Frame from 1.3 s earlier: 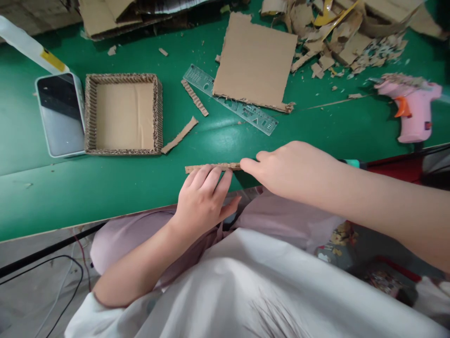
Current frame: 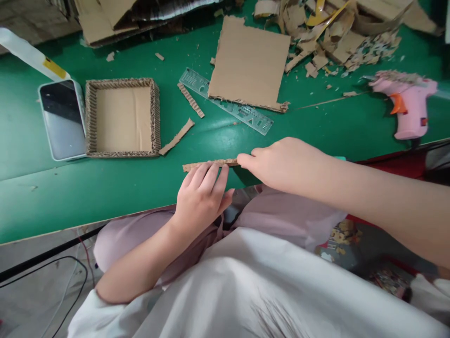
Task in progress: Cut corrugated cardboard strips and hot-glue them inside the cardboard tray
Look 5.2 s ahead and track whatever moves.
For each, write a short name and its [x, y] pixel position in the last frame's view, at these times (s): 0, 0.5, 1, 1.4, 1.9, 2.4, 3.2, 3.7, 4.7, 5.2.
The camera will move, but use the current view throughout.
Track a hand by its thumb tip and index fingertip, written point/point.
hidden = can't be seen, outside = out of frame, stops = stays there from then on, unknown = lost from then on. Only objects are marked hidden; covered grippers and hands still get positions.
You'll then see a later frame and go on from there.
black and teal utility knife: [336, 160] [336, 149] [333, 152] [336, 148] [343, 145] [341, 142] [307, 118] [356, 124] stops
narrow corrugated cardboard strip: [211, 164] [209, 159] [208, 159] [209, 159] [209, 158] [210, 158] [211, 156] [215, 93] [190, 111] [200, 102]
left hand: [231, 190]/[229, 167] [231, 184]/[225, 162] [231, 184]/[225, 162] [235, 185]/[226, 163] [234, 183]/[226, 162] [236, 184]/[229, 161] [210, 157]/[209, 157] [223, 91]/[213, 100] [195, 90]/[198, 111] [204, 95]/[210, 112]
right hand: [258, 165]/[248, 162] [259, 158]/[251, 158] [254, 159]/[248, 156] [255, 159]/[246, 155] [263, 159]/[253, 157] [264, 156]/[254, 154] [307, 120]/[308, 104] [263, 93]/[254, 99] [260, 93]/[261, 91] [259, 111]/[255, 104]

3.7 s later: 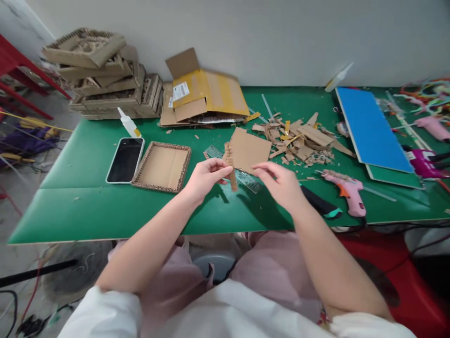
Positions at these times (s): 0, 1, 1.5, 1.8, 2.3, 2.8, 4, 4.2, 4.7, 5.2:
narrow corrugated cardboard strip: [231, 167] [211, 172] [217, 168] [216, 169] [218, 167] [218, 168] [223, 175] [223, 171] [222, 177] [224, 175]
yellow-taped cardboard scrap: [287, 140] [287, 140] [287, 140] [287, 140] [291, 137] [293, 145] [285, 155] stops
left hand: [235, 168]/[228, 169] [220, 163]/[218, 172] [224, 166]/[224, 173] [224, 166]/[225, 171] [225, 167]/[226, 172] [225, 168]/[225, 173] [232, 177]/[227, 178] [228, 171]/[220, 171] [232, 175]/[222, 162] [227, 176]/[221, 170]
right hand: [256, 171]/[251, 172] [255, 168]/[257, 167] [255, 177]/[252, 173] [258, 180]/[259, 177] [285, 157]/[272, 152] [311, 138]/[311, 133] [240, 172]/[238, 171] [239, 173]/[238, 171] [234, 178]/[228, 176] [235, 179]/[228, 174]

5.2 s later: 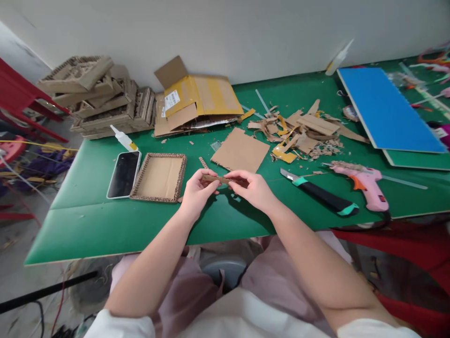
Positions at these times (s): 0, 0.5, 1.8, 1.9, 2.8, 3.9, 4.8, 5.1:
black and teal utility knife: [320, 194] [320, 194] [320, 194] [320, 194] [320, 194] [312, 187] [272, 197] [276, 194]
narrow corrugated cardboard strip: [221, 179] [219, 181] [221, 185] [226, 189] [232, 200] [219, 207] stops
left hand: [221, 181]/[215, 176] [216, 182]/[211, 173] [212, 185]/[210, 179] [220, 191]/[221, 187] [232, 193]/[225, 181] [213, 235]/[215, 222] [219, 235]/[221, 218] [219, 234]/[220, 218]
right hand: [230, 184]/[223, 179] [228, 185]/[221, 181] [226, 188]/[221, 181] [230, 189]/[223, 186] [235, 185]/[232, 188] [310, 190]/[296, 175] [232, 204]/[233, 207] [235, 204]/[236, 207]

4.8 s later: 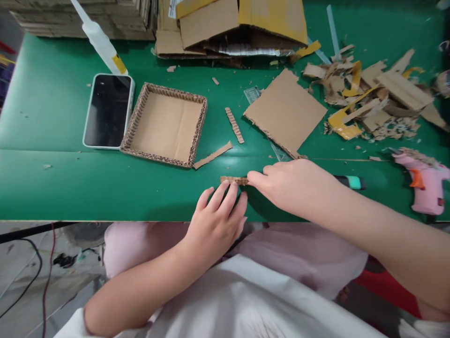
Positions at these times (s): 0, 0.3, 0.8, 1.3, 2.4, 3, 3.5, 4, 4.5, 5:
black and teal utility knife: [337, 181] [344, 179] [348, 182] [353, 180] [358, 185] [364, 183] [389, 189] [376, 189] [362, 189] [383, 194]
left hand: [243, 215]/[246, 195] [244, 214]/[246, 195] [248, 216]/[247, 195] [251, 218]/[247, 196] [255, 215]/[252, 185] [255, 211]/[251, 186] [255, 210]/[250, 185] [257, 209]/[256, 185] stops
right hand: [265, 181]/[263, 183] [270, 181]/[268, 184] [264, 183]/[264, 184] [270, 181]/[268, 184] [282, 181]/[274, 186] [290, 182]/[281, 184] [308, 186]/[297, 187] unknown

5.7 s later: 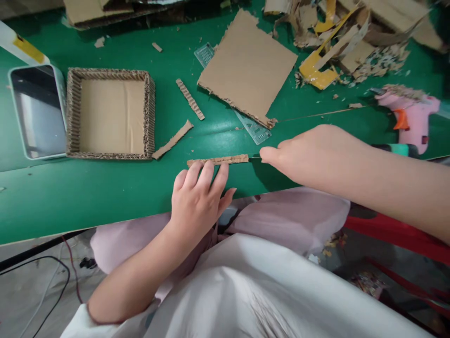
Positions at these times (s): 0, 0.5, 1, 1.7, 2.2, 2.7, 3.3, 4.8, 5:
black and teal utility knife: [380, 148] [341, 145] [340, 148] [356, 146] [372, 146] [277, 157] [293, 151] [292, 147] [268, 151]
narrow corrugated cardboard strip: [218, 161] [218, 161] [218, 162] [219, 161] [219, 161] [227, 159] [241, 151] [224, 154] [213, 153]
left hand: [231, 190]/[225, 165] [234, 190]/[226, 166] [233, 189]/[226, 166] [231, 187]/[225, 165] [230, 187]/[225, 165] [226, 164]/[223, 157] [244, 161]/[233, 158] [220, 151]/[229, 149] [207, 156]/[210, 146]
right hand: [292, 156]/[282, 160] [260, 158]/[252, 158] [263, 157]/[254, 160] [279, 157]/[267, 160] [292, 155]/[277, 160] [281, 160]/[289, 160] [250, 150]/[253, 145] [256, 157]/[262, 154] [260, 155]/[259, 151]

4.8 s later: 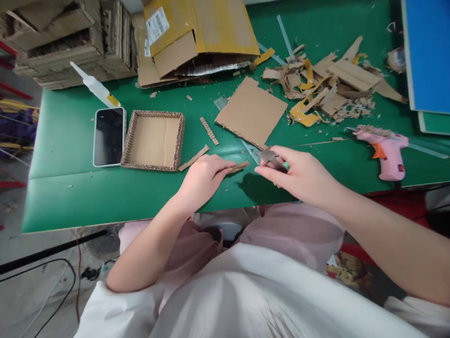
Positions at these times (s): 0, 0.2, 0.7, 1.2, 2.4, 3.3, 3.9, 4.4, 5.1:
black and teal utility knife: [280, 166] [266, 169] [290, 157] [284, 156] [293, 151] [306, 161] [261, 156] [253, 158] [265, 153]
narrow corrugated cardboard strip: [233, 169] [225, 168] [218, 172] [215, 172] [219, 171] [222, 171] [229, 154] [222, 161] [235, 177]
left hand: [230, 167]/[237, 166] [220, 170]/[222, 163] [219, 194]/[218, 176] [217, 194]/[216, 176] [224, 194]/[219, 175] [212, 179]/[218, 174] [219, 171]/[221, 164] [224, 162]/[220, 165] [219, 179]/[211, 179]
right hand: [255, 172]/[261, 170] [260, 171]/[259, 169] [240, 166]/[240, 169] [234, 169]/[234, 172] [243, 166]/[244, 168] [264, 166]/[273, 165] [233, 152]/[234, 146] [227, 154]/[230, 155] [254, 154]/[256, 155]

